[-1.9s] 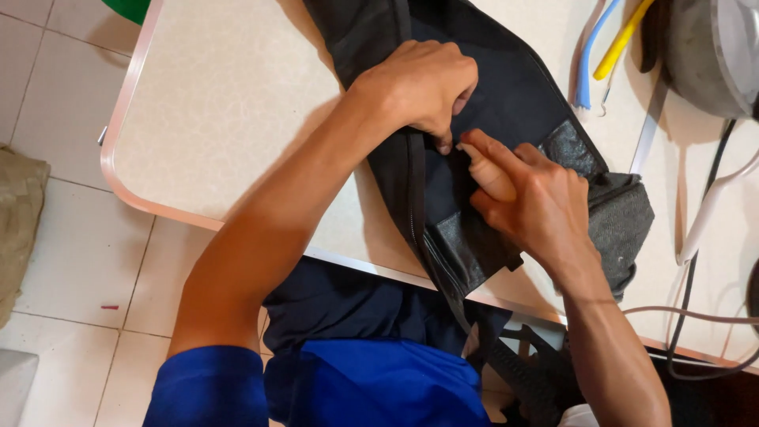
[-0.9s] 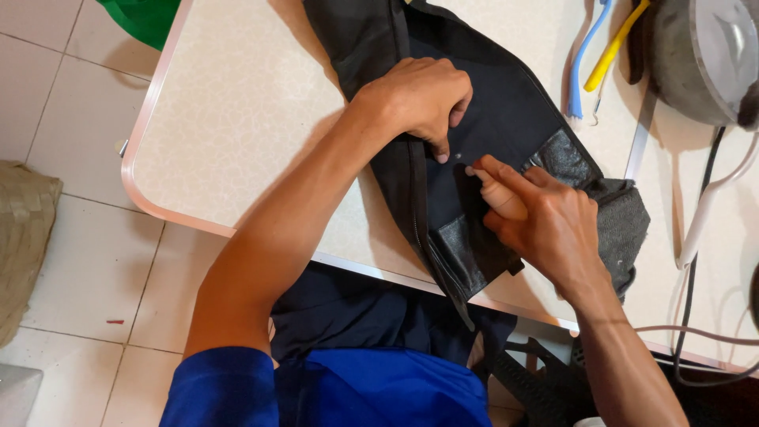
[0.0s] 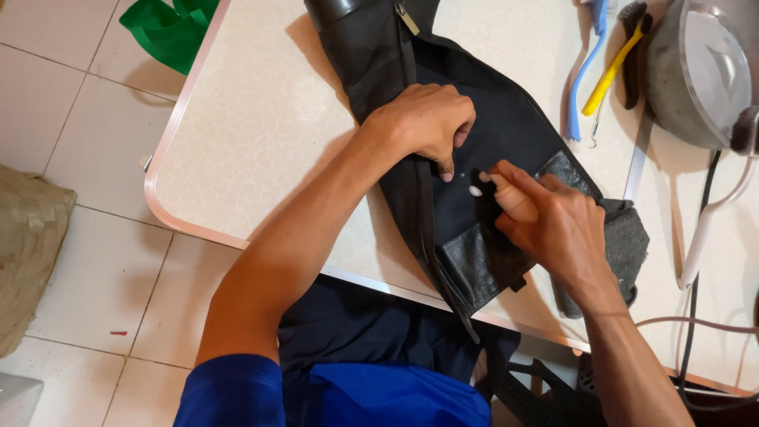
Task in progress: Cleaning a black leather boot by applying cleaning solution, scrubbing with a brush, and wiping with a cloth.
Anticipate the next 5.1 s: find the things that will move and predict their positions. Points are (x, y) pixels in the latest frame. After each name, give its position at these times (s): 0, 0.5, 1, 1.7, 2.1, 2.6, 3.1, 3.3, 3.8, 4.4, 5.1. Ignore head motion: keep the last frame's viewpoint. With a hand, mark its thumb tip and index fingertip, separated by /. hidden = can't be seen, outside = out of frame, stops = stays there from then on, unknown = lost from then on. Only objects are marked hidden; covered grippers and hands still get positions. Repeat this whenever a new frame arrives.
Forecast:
black leather boot: (453, 166) (446, 155) (452, 148) (451, 151) (447, 152) (442, 153) (444, 150) (441, 150) (439, 150) (445, 150) (445, 150)
white pump bottle: (534, 218) (622, 192) (716, 161) (706, 162) stops
white long-handled scrub brush: (715, 206) (715, 206) (715, 206) (748, 188) (578, 226) (563, 217) (563, 211) (578, 203) (599, 211) (704, 160) outside
left hand: (444, 186)/(449, 147) (448, 180)/(451, 144) (484, 131)/(485, 118) (462, 168)/(495, 137) (448, 199)/(492, 148) (447, 208)/(493, 135) (449, 209)/(495, 135) (447, 209)/(493, 134) (436, 201)/(496, 132) (498, 53)/(504, 51) outside
right hand: (506, 221)/(500, 163) (598, 198)/(626, 138) (703, 144)/outside (734, 201)/(752, 190) (589, 233)/(573, 205) (564, 225)/(541, 186) (565, 218)/(534, 177) (569, 214)/(540, 173) (585, 224)/(548, 183) outside outside

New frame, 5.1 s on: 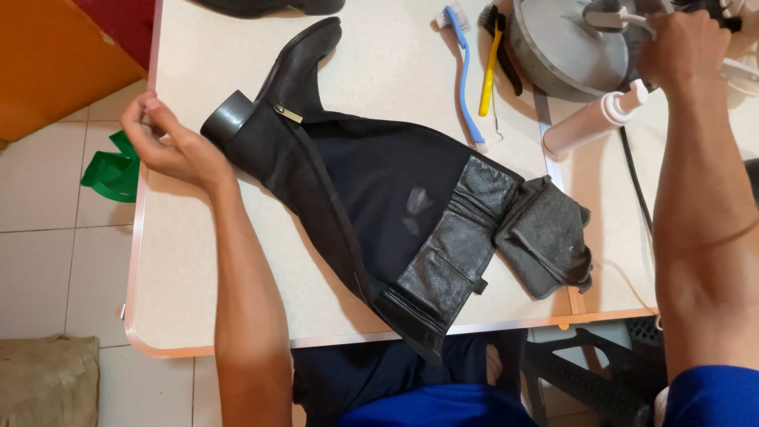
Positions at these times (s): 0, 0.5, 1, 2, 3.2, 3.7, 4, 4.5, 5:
white long-handled scrub brush: (670, 36) (672, 41) (626, 80) (506, 183) (518, 144) (509, 129) (516, 126) (510, 120) (531, 116)
left hand: (147, 107)/(154, 98) (152, 104)/(169, 101) (179, 92)/(188, 89) (391, 245)/(408, 168) (391, 253)/(411, 166) stops
right hand: (660, 45)/(648, 25) (655, 61)/(649, 38) unknown

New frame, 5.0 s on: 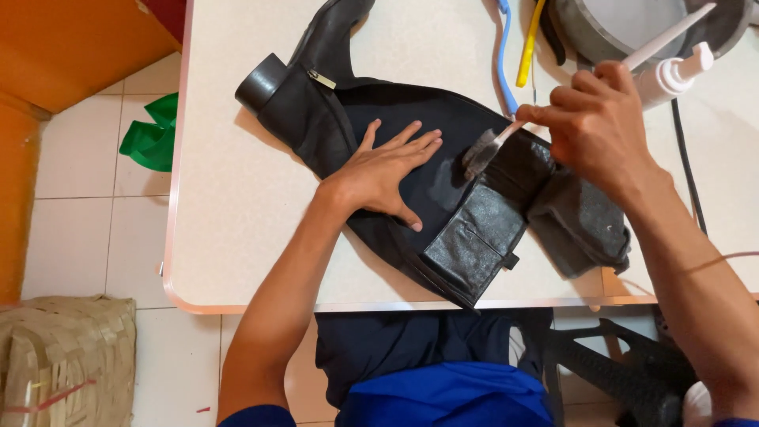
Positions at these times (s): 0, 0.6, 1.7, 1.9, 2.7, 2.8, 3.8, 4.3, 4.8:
white long-handled scrub brush: (575, 93) (566, 107) (527, 112) (529, 105) (518, 120) (536, 106) (520, 106) (504, 119) (518, 103)
right hand: (553, 115)/(510, 123) (547, 128)/(509, 133) (514, 119)/(479, 127) (513, 126)/(478, 130) (502, 126)/(474, 135) (514, 115)/(486, 120) (456, 164)/(482, 131) (457, 169)/(476, 144) (460, 152)/(482, 128)

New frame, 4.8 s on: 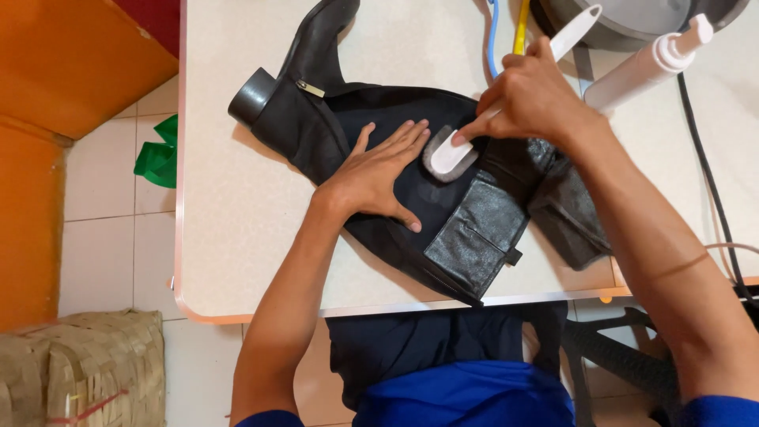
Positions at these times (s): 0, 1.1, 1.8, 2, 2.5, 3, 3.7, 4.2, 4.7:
white long-handled scrub brush: (512, 93) (507, 119) (533, 91) (505, 114) (533, 84) (502, 117) (515, 101) (514, 121) (558, 87)
right hand: (456, 148)/(478, 122) (463, 178)/(482, 146) (474, 153)/(496, 122) (457, 165)/(483, 135) (462, 143)/(488, 108) (452, 162)/(480, 136) (456, 155)/(488, 127) (464, 174)/(498, 144) (481, 154)/(512, 120)

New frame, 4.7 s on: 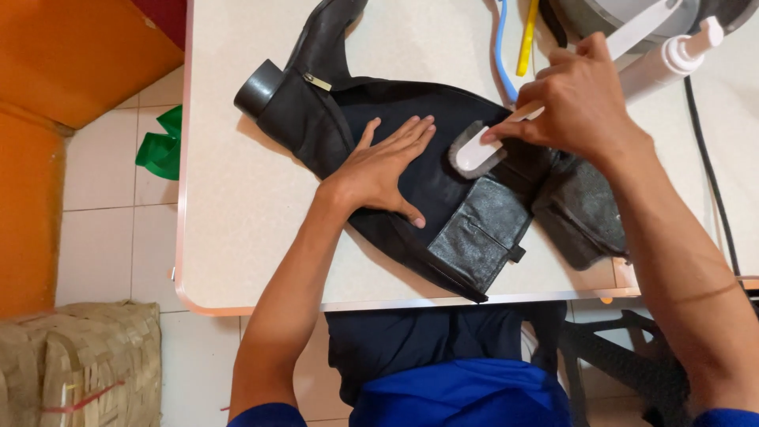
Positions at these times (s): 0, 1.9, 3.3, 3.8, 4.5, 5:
white long-handled scrub brush: (563, 85) outside (688, 111) stops
dark gray cloth: (581, 211) (581, 211) (477, 184) (486, 146) (497, 181) (501, 189)
left hand: (423, 231)/(434, 127) (439, 194)/(448, 144) (431, 226)/(444, 140) (432, 232)/(438, 131) stops
right hand: (485, 152)/(516, 119) outside (451, 203)/(430, 184) (466, 157)/(462, 139) (464, 211)/(466, 186) (474, 202)/(449, 164)

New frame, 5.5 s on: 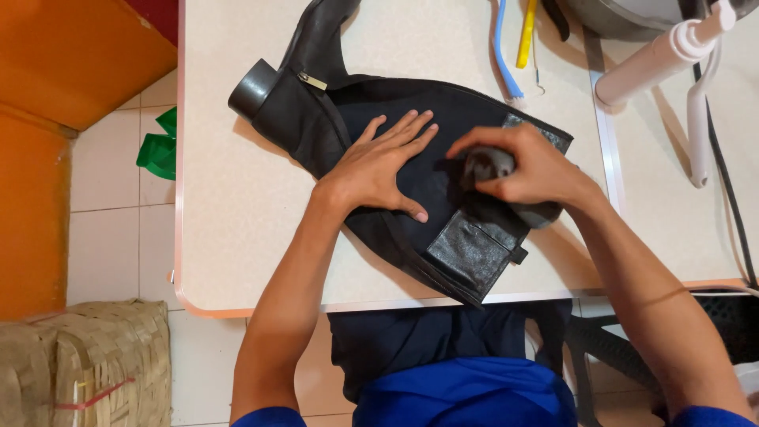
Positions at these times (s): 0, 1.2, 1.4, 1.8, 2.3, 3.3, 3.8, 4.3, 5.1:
black leather boot: (396, 157) (396, 157) (397, 156) (394, 158) (395, 156) (395, 158) (400, 159) (403, 159) (437, 166)
dark gray cloth: (504, 178) (489, 196) (490, 185) (485, 200) (494, 162) (582, 157) (606, 194) stops
left hand: (430, 230)/(437, 126) (431, 230)/(436, 132) (432, 230)/(436, 129) (429, 230)/(437, 127) (431, 228)/(435, 132) (428, 211)/(439, 129) (457, 200)/(478, 174) (461, 217)/(445, 225) (453, 178)/(488, 133)
right hand: (477, 186)/(448, 154) (470, 197)/(435, 139) (470, 187)/(444, 120) (463, 205)/(434, 140) (473, 162)/(454, 87) (569, 147)/(578, 71) (599, 202)/(635, 126) (752, 237)/(722, 253) (557, 274)/(550, 275)

